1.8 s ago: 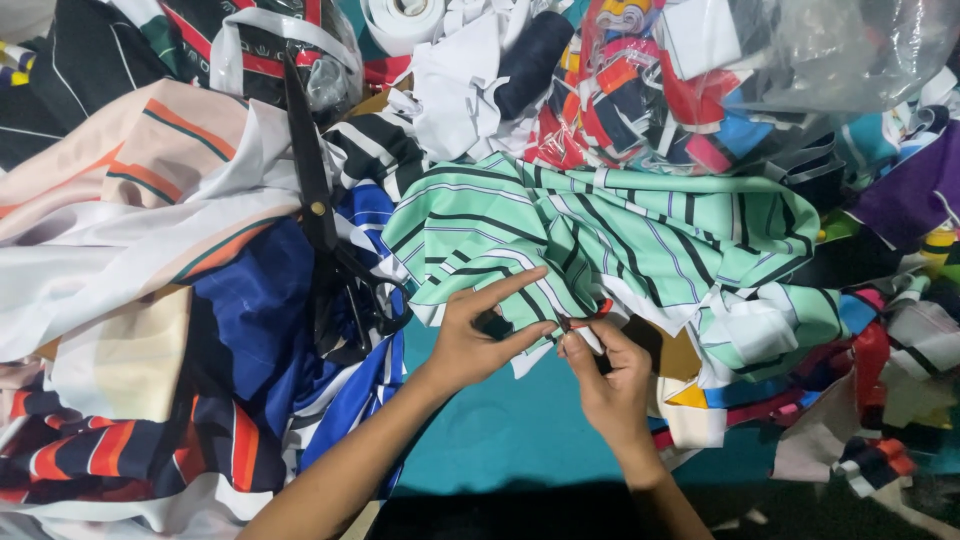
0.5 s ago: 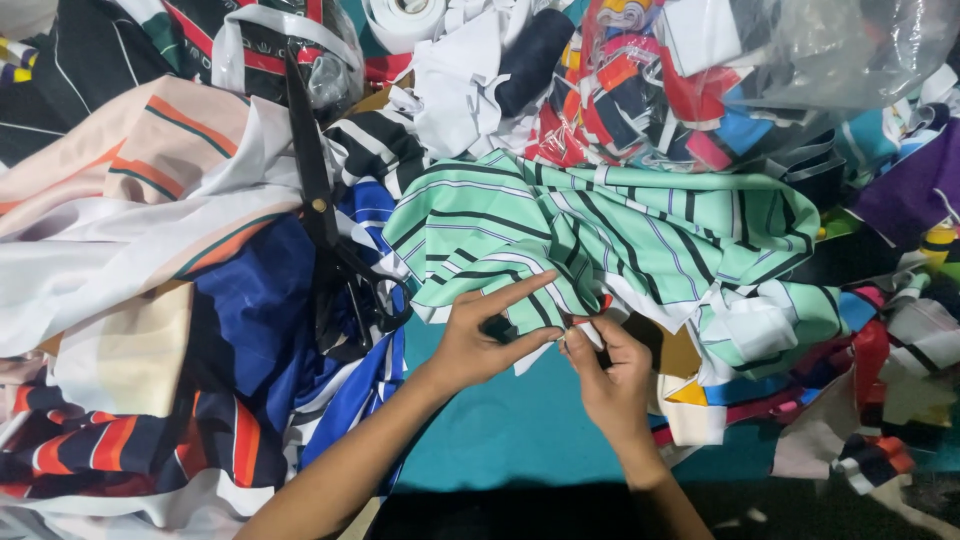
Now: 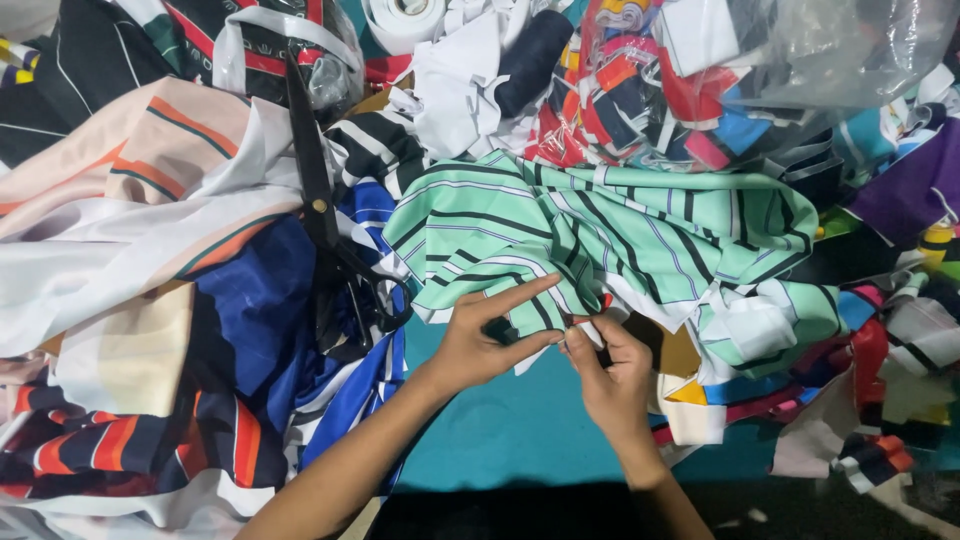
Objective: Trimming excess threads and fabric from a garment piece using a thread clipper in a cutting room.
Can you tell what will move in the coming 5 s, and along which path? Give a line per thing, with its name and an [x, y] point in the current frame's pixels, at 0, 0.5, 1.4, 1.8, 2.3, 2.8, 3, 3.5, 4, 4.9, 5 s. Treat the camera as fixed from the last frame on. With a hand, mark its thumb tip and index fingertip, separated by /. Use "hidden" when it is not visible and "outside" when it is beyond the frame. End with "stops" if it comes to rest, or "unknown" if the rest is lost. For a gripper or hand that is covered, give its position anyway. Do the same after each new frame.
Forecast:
left hand: [563, 339]/[559, 274] [565, 344]/[566, 275] [564, 353]/[566, 284] [565, 355]/[566, 287] [568, 356]/[568, 281] [548, 313]/[542, 261] [553, 321]/[548, 267] [557, 330]/[552, 267] [557, 332]/[553, 265] [561, 337]/[559, 269] [559, 341]/[557, 275]

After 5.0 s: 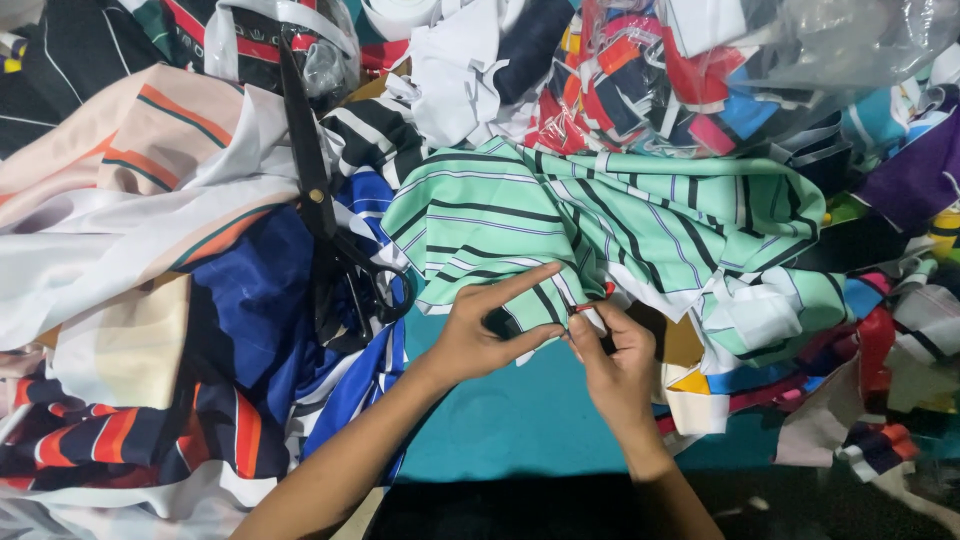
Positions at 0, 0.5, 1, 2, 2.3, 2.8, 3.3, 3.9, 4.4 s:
left hand: [557, 333]/[554, 266] [565, 333]/[564, 260] [564, 343]/[565, 263] [544, 314]/[552, 246] [534, 295]/[540, 235] [537, 297]/[520, 223] [548, 318]/[535, 234] [550, 322]/[537, 235] [549, 318]/[531, 229]
right hand: [571, 314]/[564, 320] [572, 316]/[566, 324] [570, 311]/[566, 330] [557, 317]/[560, 320] [550, 323]/[560, 333] [553, 328]/[541, 335] [564, 321]/[556, 311] [561, 322]/[553, 328] [562, 324]/[553, 330]

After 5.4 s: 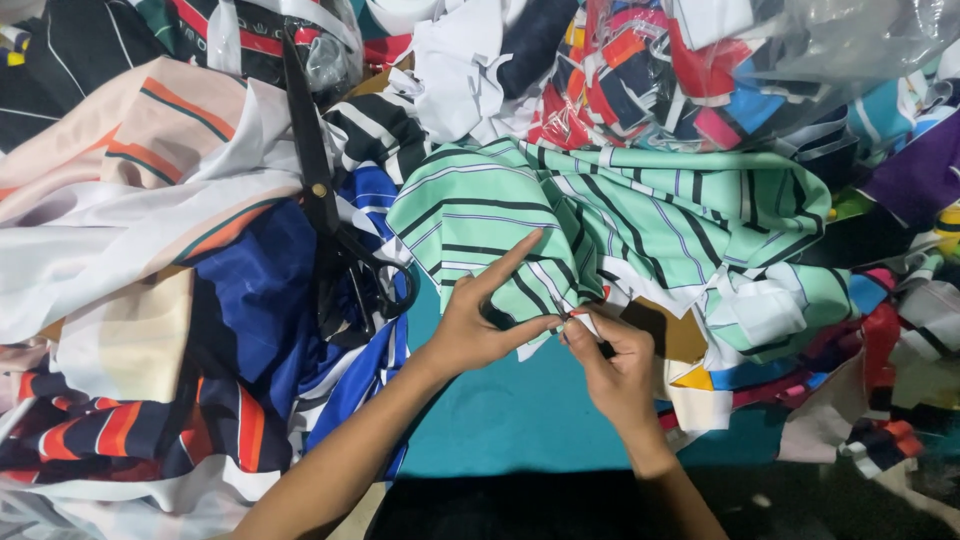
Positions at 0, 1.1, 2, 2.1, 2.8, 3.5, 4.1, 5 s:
left hand: [560, 320]/[539, 226] [553, 315]/[538, 232] [548, 309]/[536, 233] [548, 308]/[536, 234] [545, 304]/[536, 237] [539, 279]/[507, 201] [521, 264]/[518, 210] [534, 282]/[525, 235]
right hand: [560, 319]/[555, 341] [564, 321]/[557, 319] [571, 316]/[561, 339] [570, 315]/[561, 345] [573, 312]/[573, 355] [574, 330]/[578, 367] [565, 290]/[564, 294] [569, 313]/[557, 298]

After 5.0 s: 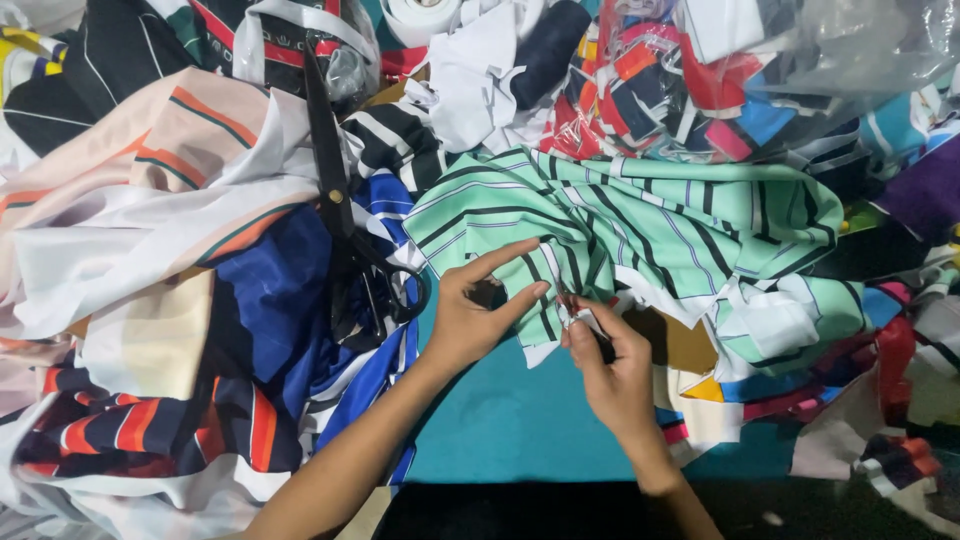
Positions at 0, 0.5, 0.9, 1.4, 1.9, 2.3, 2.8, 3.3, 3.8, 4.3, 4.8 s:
left hand: [541, 291]/[533, 244] [565, 313]/[562, 250] [564, 317]/[561, 257] [570, 318]/[564, 253] [568, 315]/[559, 248] [571, 317]/[562, 246] [568, 320]/[564, 257] [570, 323]/[566, 260] [573, 328]/[569, 263] [575, 332]/[573, 267] [577, 338]/[576, 270]
right hand: [576, 322]/[564, 307] [587, 319]/[565, 355] [590, 320]/[570, 355] [591, 318]/[579, 362] [594, 319]/[582, 361] [592, 321]/[582, 362] [590, 320]/[579, 359] [591, 317]/[580, 361] [592, 317]/[585, 366] stops

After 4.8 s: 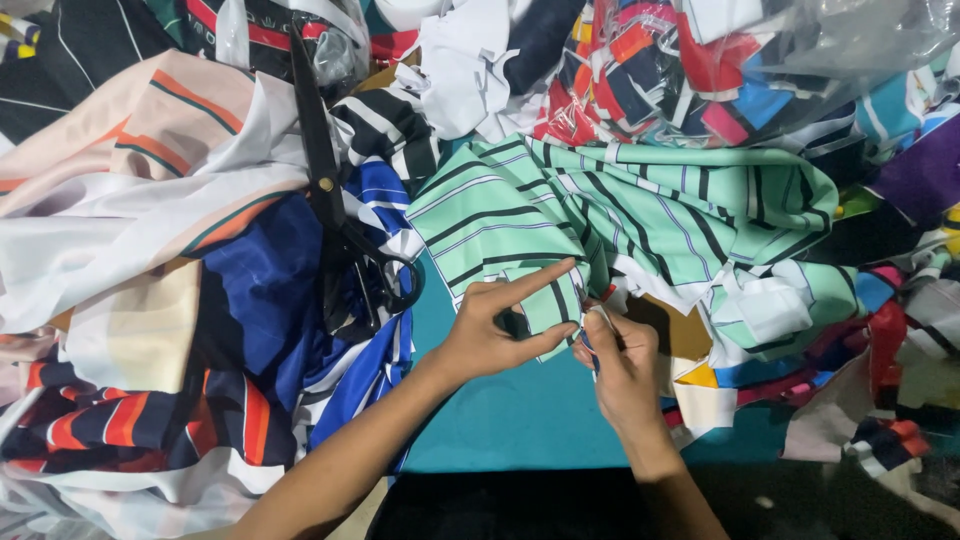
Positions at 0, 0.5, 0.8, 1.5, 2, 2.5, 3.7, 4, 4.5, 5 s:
left hand: [571, 329]/[570, 261] [573, 333]/[571, 261] [574, 331]/[571, 260] [563, 303]/[563, 248] [556, 286]/[553, 231] [556, 299]/[544, 232] [560, 309]/[543, 229] [561, 310]/[541, 228] [565, 318]/[548, 221] [565, 324]/[547, 227]
right hand: [589, 309]/[585, 358] [589, 308]/[583, 357] [591, 307]/[587, 354] [577, 307]/[560, 344] [577, 314]/[569, 302] [577, 318]/[571, 301] [581, 319]/[574, 301] [581, 319]/[574, 302] [576, 316]/[571, 302] [578, 316]/[565, 307]

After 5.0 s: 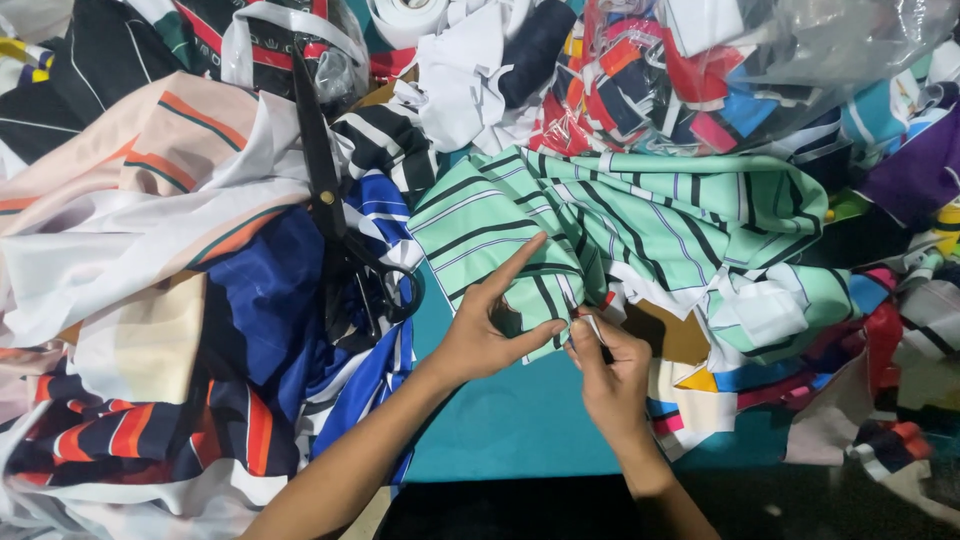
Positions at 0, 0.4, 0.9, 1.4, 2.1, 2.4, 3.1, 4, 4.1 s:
left hand: [561, 330]/[541, 235] [563, 333]/[549, 236] [560, 329]/[560, 255] [561, 329]/[562, 249] [557, 331]/[558, 256] stops
right hand: [575, 322]/[561, 314] [580, 315]/[566, 364] [579, 313]/[579, 364] [580, 314]/[575, 363] [578, 310]/[576, 359] stops

